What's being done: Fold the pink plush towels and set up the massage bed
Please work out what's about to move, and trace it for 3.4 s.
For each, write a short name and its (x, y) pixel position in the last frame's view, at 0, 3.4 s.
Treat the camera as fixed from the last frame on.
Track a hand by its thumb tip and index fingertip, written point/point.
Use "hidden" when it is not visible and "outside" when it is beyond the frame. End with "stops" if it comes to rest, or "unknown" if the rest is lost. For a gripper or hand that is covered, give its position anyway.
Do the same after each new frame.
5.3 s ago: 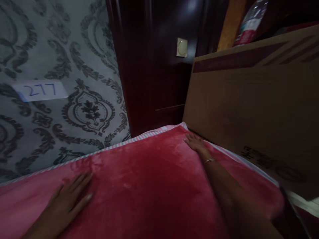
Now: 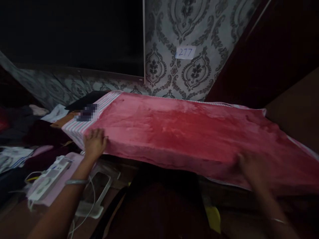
pink plush towel: (187, 136) (184, 122)
left hand: (110, 138)/(110, 129) (177, 123)/(174, 116)
right hand: (227, 150)/(224, 144) (270, 150)/(270, 146)

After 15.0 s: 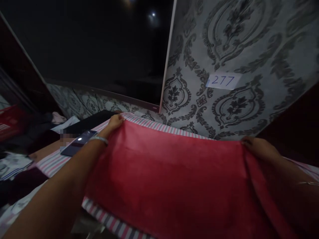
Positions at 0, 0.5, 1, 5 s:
pink plush towel: (199, 183) (197, 183) (205, 184) (230, 199)
left hand: (125, 120)/(124, 120) (130, 125)/(128, 128) (101, 160)/(101, 156) outside

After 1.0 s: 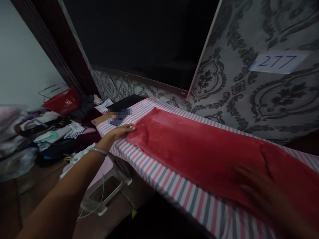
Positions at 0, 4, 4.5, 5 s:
pink plush towel: (224, 159) (249, 169) (272, 184) (240, 181)
left hand: (137, 129)/(135, 126) outside outside (240, 225)/(240, 211)
right hand: (243, 182)/(234, 171) outside outside unknown

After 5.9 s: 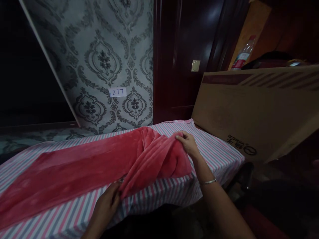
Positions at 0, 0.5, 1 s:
right hand: (175, 137)/(174, 136) (165, 140)/(167, 141) (165, 142)/(166, 142)

